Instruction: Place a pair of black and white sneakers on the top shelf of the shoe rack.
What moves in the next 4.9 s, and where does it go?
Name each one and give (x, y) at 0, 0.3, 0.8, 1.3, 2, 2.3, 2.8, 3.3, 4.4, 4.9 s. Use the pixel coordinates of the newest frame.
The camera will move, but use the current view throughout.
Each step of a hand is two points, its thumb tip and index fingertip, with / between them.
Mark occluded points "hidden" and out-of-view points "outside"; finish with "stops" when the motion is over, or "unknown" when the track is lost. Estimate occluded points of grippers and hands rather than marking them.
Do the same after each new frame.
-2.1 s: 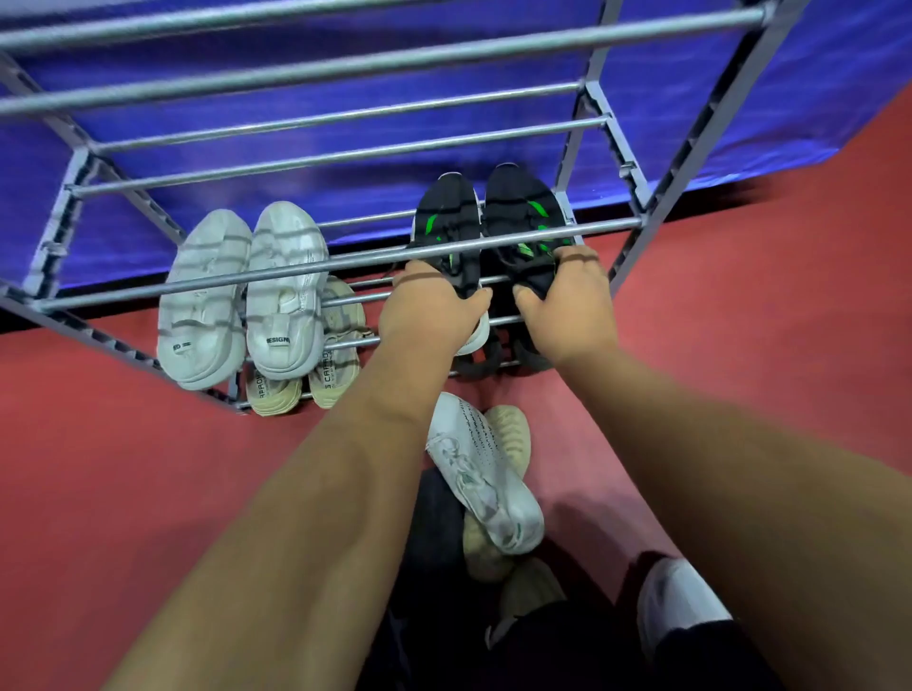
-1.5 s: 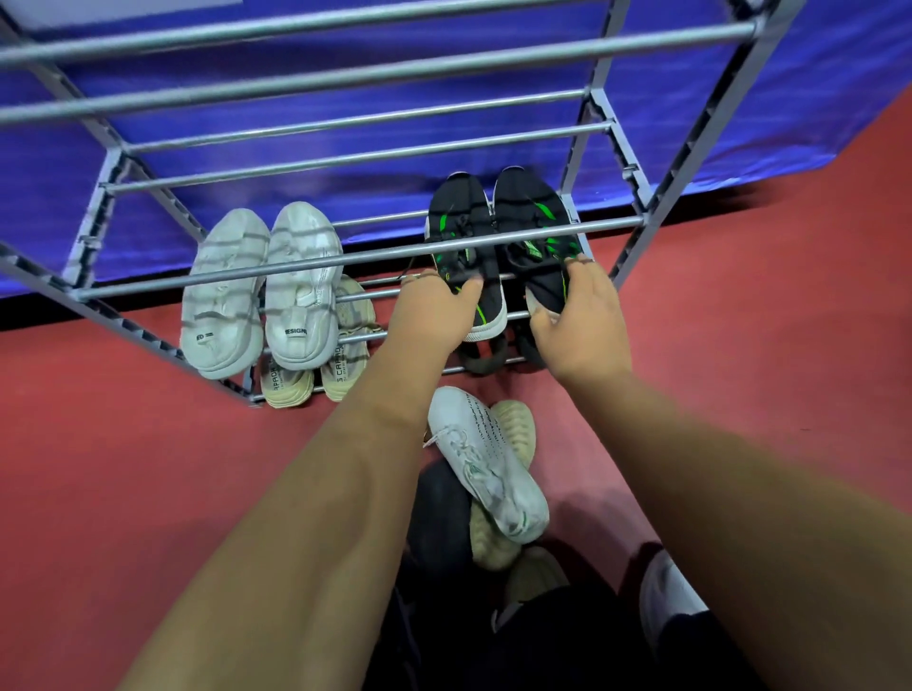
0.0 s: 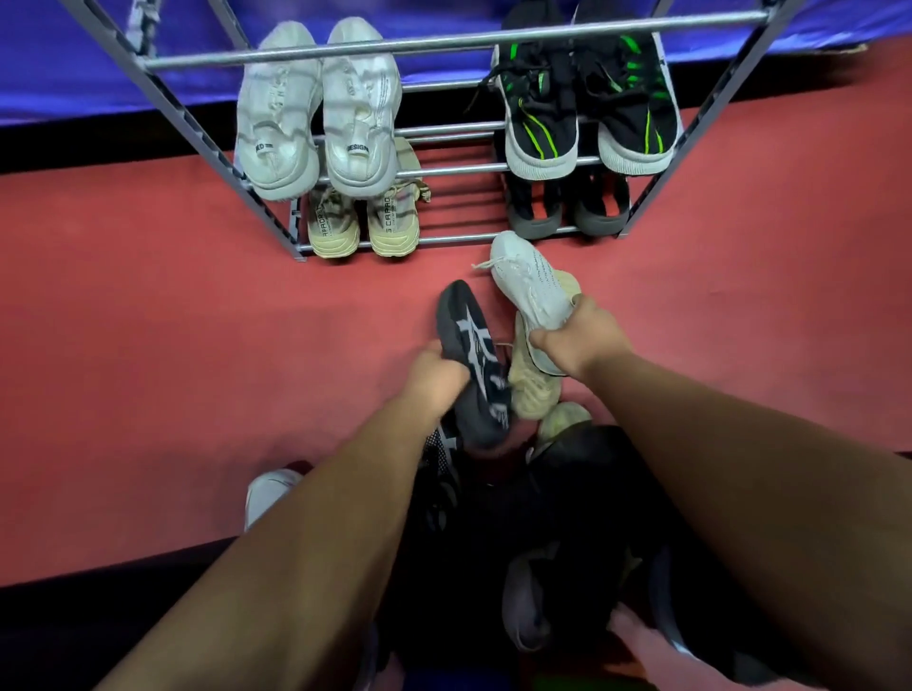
black and white sneaker: (475, 363) (458, 359) (457, 354) (448, 339) (449, 329) (440, 316) (408, 39) outside outside outside
black and white sneaker: (440, 473) (440, 473) (436, 466) (391, 366) (379, 345) (355, 368) (122, 57) outside outside outside
left hand: (466, 382)/(469, 357) (437, 359)/(436, 354) (426, 417)/(421, 406) (388, 350)/(373, 363) (405, 409)/(347, 385) (373, 416)/(356, 416) (156, 161)/(100, 179) (188, 10)/(149, 30) outside outside
right hand: (534, 335)/(567, 311) (527, 347)/(564, 317) (467, 373)/(479, 338) (446, 408)/(467, 345) (440, 391)/(472, 327) (449, 361)/(472, 334) (438, 59)/outside outside (289, 32)/outside (272, 27)/outside

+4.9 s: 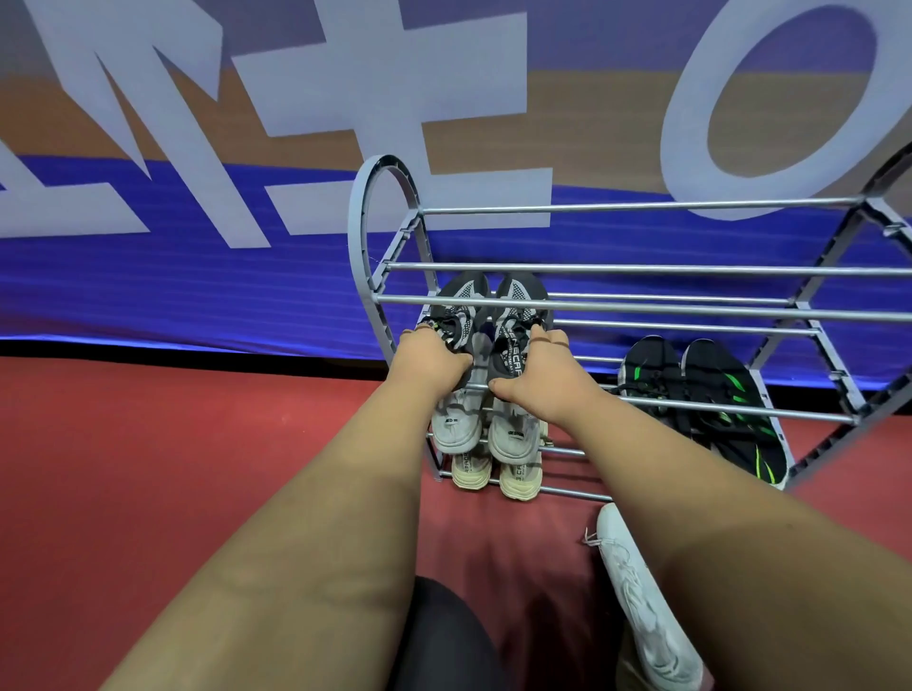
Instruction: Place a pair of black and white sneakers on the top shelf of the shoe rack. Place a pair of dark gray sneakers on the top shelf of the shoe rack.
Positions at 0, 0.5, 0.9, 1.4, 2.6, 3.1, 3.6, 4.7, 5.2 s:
black and white sneaker: (519, 325) (515, 329) (506, 338) stops
black and white sneaker: (455, 319) (454, 322) (442, 336) stops
dark gray sneaker with orange marks: outside outside outside outside (511, 636) (509, 638) (509, 633) (504, 621) (504, 608)
dark gray sneaker with orange marks: hidden hidden hidden outside outside outside outside (563, 612) (557, 597)
white lace-up sneaker: (646, 596) (646, 596) (646, 596) (657, 607) (645, 597) (634, 572) (645, 589) stops
left hand: (467, 357)/(434, 349) (449, 373)/(424, 364) (508, 468)/(488, 471) outside outside outside/(489, 671) outside/(488, 661) outside/(468, 659) outside/(471, 646)
right hand: (492, 383)/(533, 335) (511, 393)/(538, 349) (607, 466)/(610, 468) outside outside (612, 630)/(616, 594) outside outside/(615, 662) (559, 690)/(601, 599)

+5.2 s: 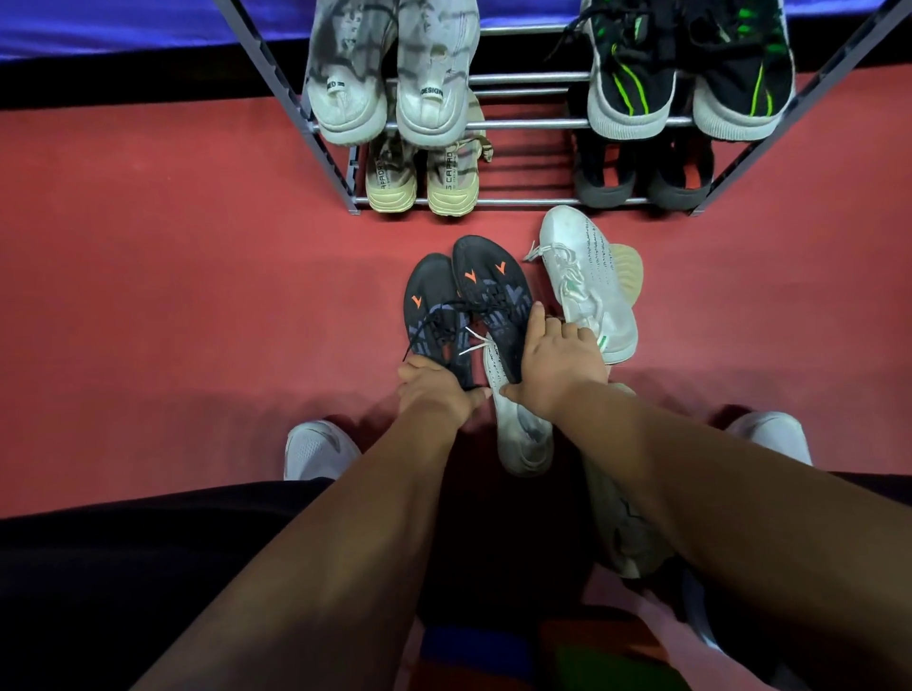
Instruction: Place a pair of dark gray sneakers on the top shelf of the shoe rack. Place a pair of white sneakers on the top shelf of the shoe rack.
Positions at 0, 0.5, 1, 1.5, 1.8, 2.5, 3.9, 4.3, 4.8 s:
dark gray sneaker with orange marks: (437, 319) (428, 325) (394, 249) outside outside outside outside stops
dark gray sneaker with orange marks: (496, 303) (493, 289) (537, 163) outside outside outside outside outside outside
white lace-up sneaker: (520, 416) (520, 416) (520, 416) (520, 416) (520, 416) (520, 416) (520, 416) (520, 416) (523, 370)
left hand: (491, 388)/(411, 364) (467, 374)/(409, 363) (396, 317)/(358, 330) (434, 25)/(330, 69) outside outside outside (525, 291)/(493, 305) (585, 426)/(516, 411)
right hand: (498, 382)/(544, 298) (491, 351)/(544, 268) (555, 216)/(616, 218) outside outside outside outside (701, 230)/(728, 246) (565, 334)/(629, 300)

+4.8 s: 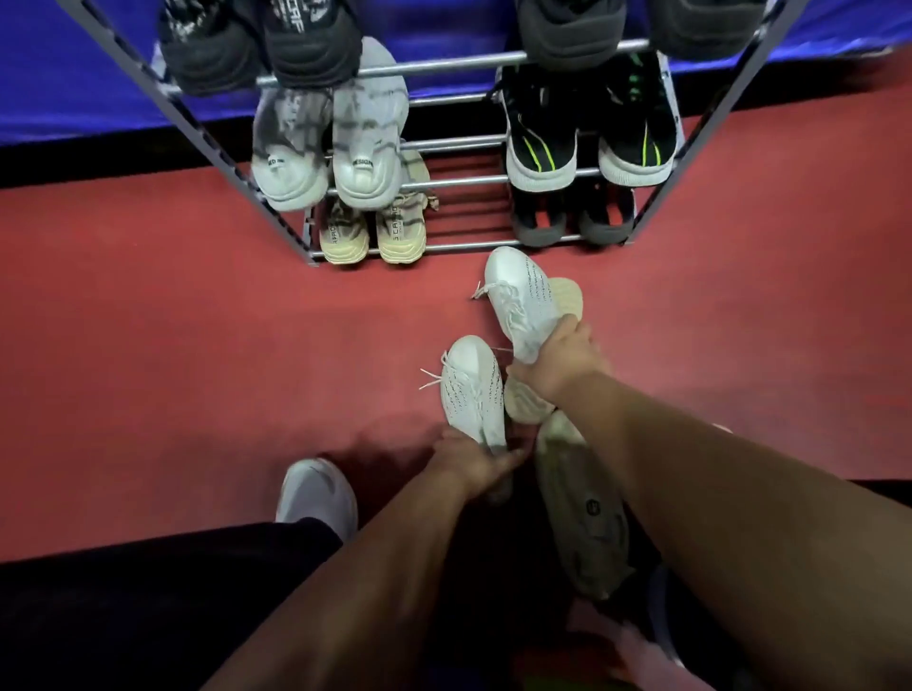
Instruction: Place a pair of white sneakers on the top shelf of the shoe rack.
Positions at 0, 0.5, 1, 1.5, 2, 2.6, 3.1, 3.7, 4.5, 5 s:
white lace-up sneaker: (523, 306) (523, 303) (487, 335) (482, 337) (480, 323) (438, 209) outside outside outside outside
white lace-up sneaker: (475, 403) (472, 394) (413, 359) (413, 358) (412, 358) (326, 302) outside outside outside outside
left hand: (535, 453)/(474, 443) (511, 461)/(448, 431) (432, 419)/(381, 398) (443, 422)/(371, 381) (431, 403)/(384, 387) (303, 344)/(264, 346) unknown
right hand: (509, 365)/(567, 329) (529, 356)/(561, 327) (493, 381)/(525, 351) (485, 392)/(524, 346) (490, 365)/(521, 327) (463, 176)/(524, 156) unknown

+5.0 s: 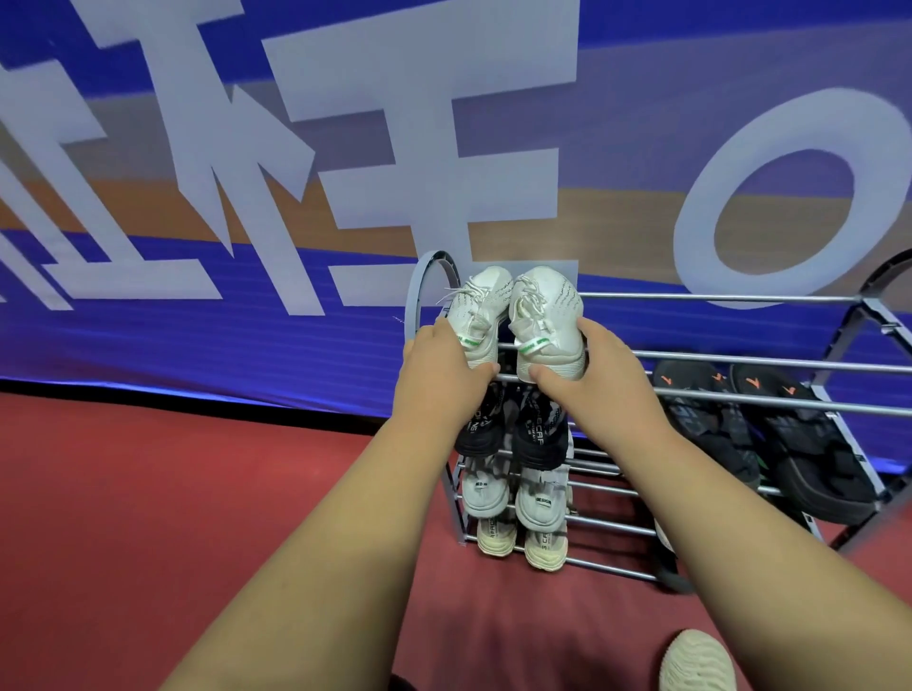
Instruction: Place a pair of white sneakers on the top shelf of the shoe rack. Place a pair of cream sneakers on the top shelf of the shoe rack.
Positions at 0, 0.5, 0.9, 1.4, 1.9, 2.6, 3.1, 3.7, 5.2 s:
cream sneaker: (697, 665) (697, 665) (697, 665) (697, 665) outside outside outside outside (856, 387)
cream sneaker: outside outside outside outside outside outside outside outside (803, 384)
left hand: (498, 362)/(456, 338) (464, 399)/(429, 373) (599, 652)/(562, 638) outside outside outside outside outside (720, 346)/(690, 357)
right hand: (530, 369)/(555, 338) (589, 404)/(610, 355) (662, 579)/(653, 579) outside outside outside outside outside outside

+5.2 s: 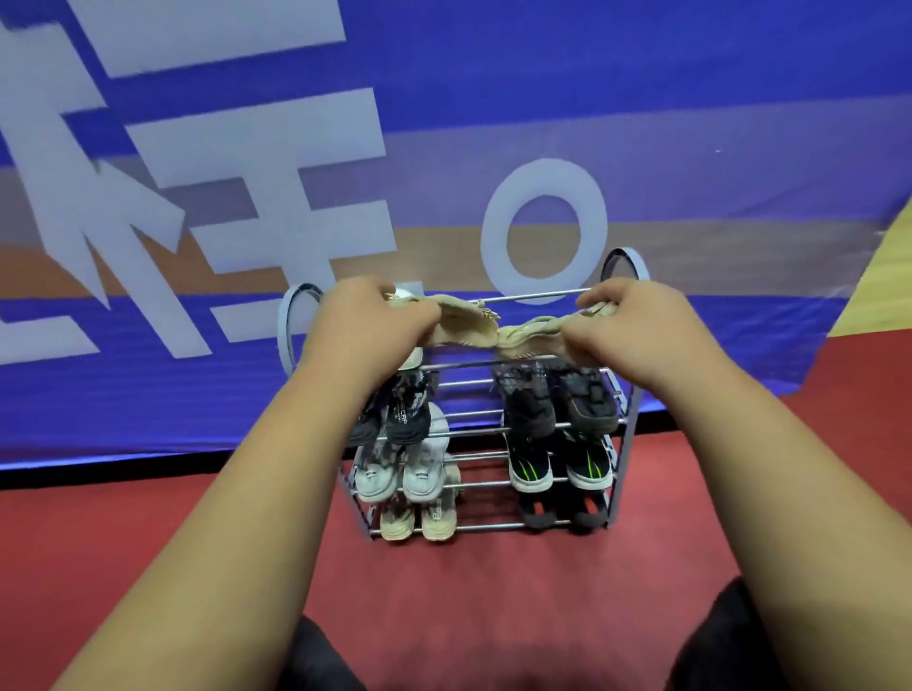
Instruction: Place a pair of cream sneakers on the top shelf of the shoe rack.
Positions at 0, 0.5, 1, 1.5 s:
cream sneaker: (549, 335) (581, 286) (588, 299) (587, 300)
cream sneaker: (449, 322) (514, 301) (535, 303) (541, 306)
left hand: (427, 312)/(410, 319) (523, 305)/(462, 300) (556, 332)/(508, 317) (564, 343)/(539, 325)
right hand: (577, 333)/(576, 308) (568, 306)/(583, 309) (578, 317)/(599, 319) (589, 316)/(594, 323)

